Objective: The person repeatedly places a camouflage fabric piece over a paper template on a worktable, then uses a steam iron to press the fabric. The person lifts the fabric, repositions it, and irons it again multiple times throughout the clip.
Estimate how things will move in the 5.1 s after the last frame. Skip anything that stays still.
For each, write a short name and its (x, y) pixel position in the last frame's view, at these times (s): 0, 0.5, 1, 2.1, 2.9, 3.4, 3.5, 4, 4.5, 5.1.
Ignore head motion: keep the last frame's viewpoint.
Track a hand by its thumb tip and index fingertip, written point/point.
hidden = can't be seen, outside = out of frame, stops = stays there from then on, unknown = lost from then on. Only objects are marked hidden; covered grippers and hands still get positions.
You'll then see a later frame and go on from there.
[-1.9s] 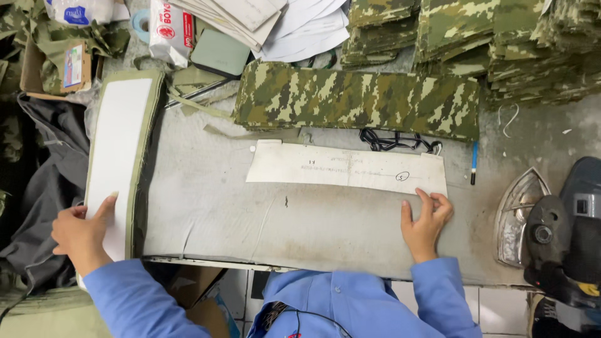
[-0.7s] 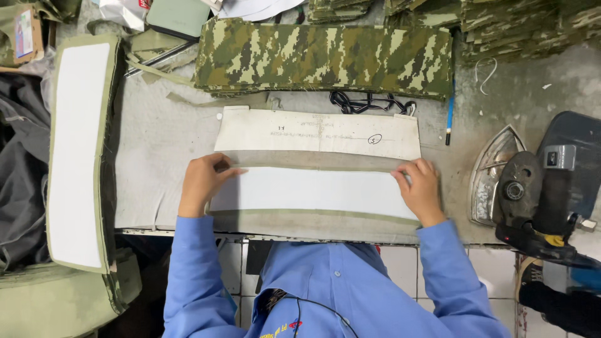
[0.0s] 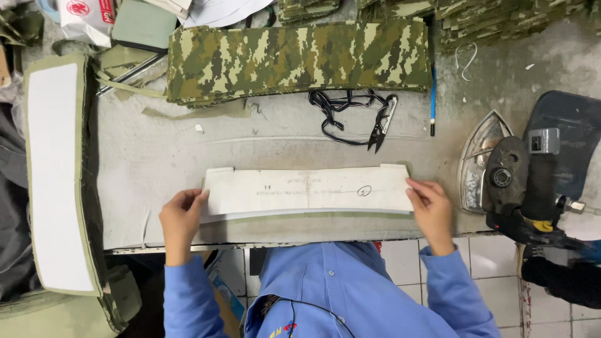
white paper collar template: (308, 190) (308, 193) (306, 192) (287, 193) (265, 195) (262, 194) (262, 195) (271, 194) (291, 189) (299, 189)
black thread snips with cord: (382, 125) (382, 125) (382, 125) (344, 116) (217, 152) (219, 154) (219, 154) (243, 148) (381, 144) (377, 147)
camouflage collar piece with white lining: (308, 213) (308, 213) (308, 213) (308, 213) (308, 213) (308, 213) (308, 213) (308, 213) (308, 213) (292, 214)
left hand: (207, 197)/(201, 197) (208, 203)/(201, 202) (206, 203)/(200, 202) (203, 205)/(204, 202) (199, 204)/(201, 201) (199, 205)/(201, 201) (200, 204)/(201, 202) (201, 205)/(202, 202) (315, 185)/(312, 171) (361, 169)/(363, 172)
right hand: (410, 194)/(411, 184) (403, 199)/(402, 190) (402, 197)/(400, 189) (356, 121)/(348, 115) (222, 175)/(229, 152) (220, 178)/(227, 154) (219, 177)/(227, 154) (241, 172)/(248, 148) (372, 164)/(381, 143) (371, 167)/(375, 148)

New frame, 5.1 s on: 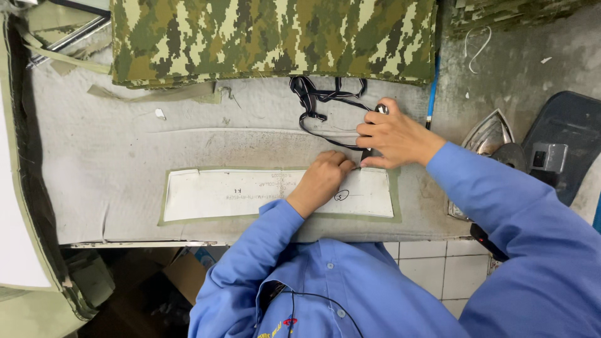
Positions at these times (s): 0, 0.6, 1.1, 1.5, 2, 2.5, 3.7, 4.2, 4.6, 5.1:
white paper collar template: (280, 192) (285, 188) (277, 191) (281, 196) (262, 197) (231, 196) (248, 201) (285, 193) (284, 195) (278, 144)
steam iron: (502, 158) (502, 158) (410, 204) (362, 193) (295, 184) (268, 181) (301, 196) (513, 189) stops
black thread snips with cord: (370, 146) (371, 112) stops
camouflage collar piece with white lining: (272, 214) (283, 170) (276, 166) (283, 212) (269, 211) (249, 213) (256, 215) (285, 217) (285, 217) (276, 195)
left hand: (349, 172)/(351, 175) (349, 185)/(356, 177) (343, 185)/(352, 178) (291, 188)/(297, 183) (230, 188)/(238, 181) (200, 185)/(204, 178) (201, 199)/(195, 185) (173, 206)/(169, 199) (176, 205)/(169, 201) (173, 202)/(147, 195)
right hand: (361, 170)/(367, 148) (548, 164)/(590, 140) (413, 216)/(427, 187) (353, 210)/(358, 180) (274, 203)/(280, 173) (241, 204)/(247, 174) (280, 224)/(287, 190) (540, 166)/(575, 162) (373, 189)/(386, 178) (348, 157)/(359, 144)

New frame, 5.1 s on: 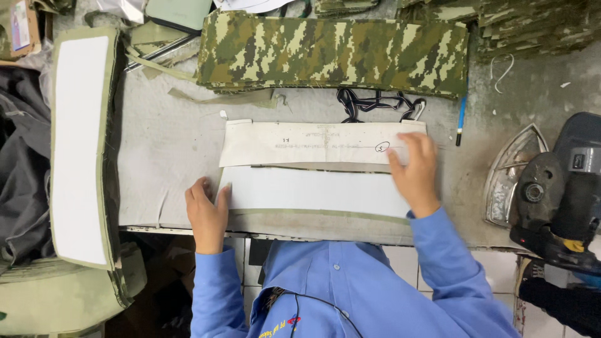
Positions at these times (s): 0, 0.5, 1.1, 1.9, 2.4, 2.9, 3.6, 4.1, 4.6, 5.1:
white paper collar template: (324, 144) (271, 143) (271, 143) (329, 147) (323, 144) (322, 146) (322, 146) (331, 150) (336, 198) (336, 198)
camouflage collar piece with white lining: (317, 192) (348, 151) (335, 53) stops
camouflage collar piece with white lining: (81, 150) (81, 150) (81, 150) (84, 130) (79, 128) (276, 272) (327, 196) (330, 216) stops
left hand: (227, 191)/(204, 184) (270, 190)/(273, 168) (275, 27)/(253, 22) (95, 178)/(55, 193) (71, 162)/(44, 167) (286, 253)/(291, 245) (249, 176)/(236, 166) (221, 151)/(215, 148) (232, 194)/(229, 193) (234, 195)/(229, 193)
right hand: (387, 157)/(398, 145) (314, 193)/(333, 163) (427, 72)/(443, 55) (422, 174)/(425, 169) (419, 175)/(421, 171) (355, 241)/(365, 191) (413, 183)/(425, 185) (439, 160)/(449, 146) (429, 213)/(430, 203) (428, 210)/(427, 202)

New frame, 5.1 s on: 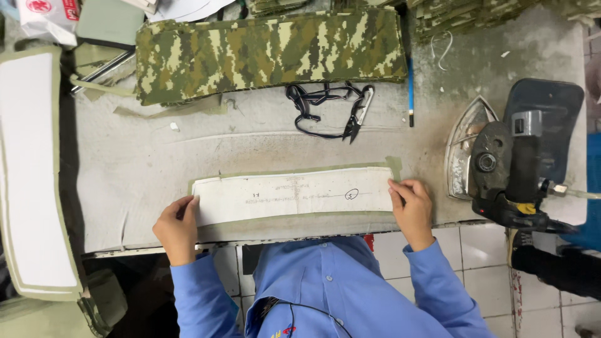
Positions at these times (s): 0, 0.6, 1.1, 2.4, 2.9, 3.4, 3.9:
white paper collar template: (296, 193) (289, 194) (287, 191) (265, 197) (232, 200) (231, 197) (238, 198)
black thread snips with cord: (359, 115) (359, 115) (359, 115) (306, 121) (215, 153) (215, 154) (219, 152)
left hand: (196, 204)/(192, 203) (198, 203)/(197, 201) (195, 203)/(195, 202) (189, 203)/(187, 200) (203, 205)/(201, 195) stops
right hand: (392, 193)/(390, 186) (395, 196)/(396, 187) (397, 193)/(396, 186) (300, 135)/(297, 135) (210, 176)/(219, 154) stops

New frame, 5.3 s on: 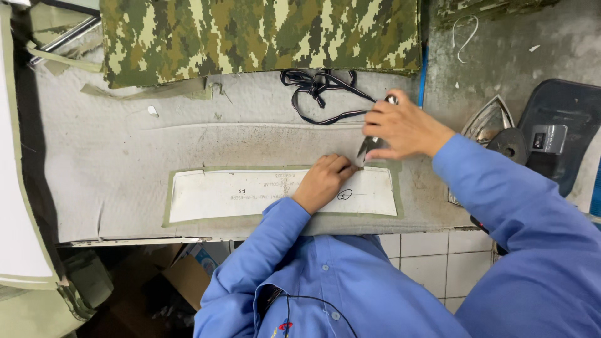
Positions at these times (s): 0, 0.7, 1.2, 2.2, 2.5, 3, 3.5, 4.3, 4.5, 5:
white paper collar template: (283, 192) (284, 187) (278, 190) (263, 194) (253, 195) (251, 201) (292, 192) (295, 164) (288, 132) (286, 131)
steam iron: (502, 146) (470, 193) (385, 194) (286, 178) (269, 177) (266, 189) (460, 180) (503, 167) stops
black thread snips with cord: (370, 143) (376, 104) stops
camouflage collar piece with white lining: (282, 170) (284, 168) (269, 169) (247, 219) (236, 220) (231, 223) (279, 218) (279, 218) (278, 203) (240, 191)
left hand: (352, 178)/(353, 177) (347, 184)/(357, 175) (318, 187)/(323, 182) (209, 179)/(208, 176) (201, 187)/(197, 187) (200, 203)/(199, 181) (202, 197)/(192, 190) (150, 202)/(152, 197) (178, 201)/(154, 192) (204, 200)/(192, 172)
right hand: (366, 163)/(370, 137) (482, 188)/(504, 178) (385, 209)/(399, 189) (266, 200)/(276, 176) (246, 202)/(258, 179) (243, 219)/(256, 195) (469, 164)/(502, 163) (393, 162)/(409, 157) (366, 131)/(384, 116) (234, 216)/(241, 191)

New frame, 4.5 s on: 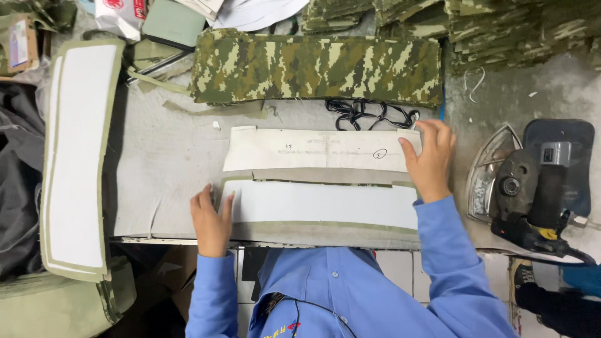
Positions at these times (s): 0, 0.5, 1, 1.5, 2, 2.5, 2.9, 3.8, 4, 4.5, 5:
white paper collar template: (326, 149) (326, 147) (326, 147) (326, 147) (325, 146) (326, 148) (326, 148) (328, 155) (320, 196) stops
black thread snips with cord: (410, 120) (410, 120) (410, 120) (410, 120) (410, 120) (410, 120) (410, 120) (410, 120) (410, 120) (410, 120) (403, 136)
camouflage collar piece with white lining: (321, 204) (297, 184) (327, 67) (320, 67) stops
camouflage collar piece with white lining: (82, 158) (82, 158) (82, 158) (82, 158) (83, 146) (311, 264) (333, 205) (319, 212) stops
left hand: (229, 200)/(209, 191) (263, 193)/(256, 168) (254, 56)/(244, 54) (121, 91)/(97, 84) (87, 194)/(56, 213) (300, 275)/(310, 258) (268, 189)/(264, 188) (224, 161)/(219, 160) (220, 196)/(216, 194) (223, 199)/(219, 197) (223, 200)/(220, 197)
right hand: (398, 147)/(415, 133) (297, 200)/(305, 179) (423, 95)/(454, 74) (388, 142)/(397, 132) (368, 168)/(369, 163) (346, 275)/(338, 223) (404, 194)/(407, 192) (434, 171)/(437, 160) (420, 207)/(419, 198) (417, 210)/(415, 199) (418, 164)/(401, 150)

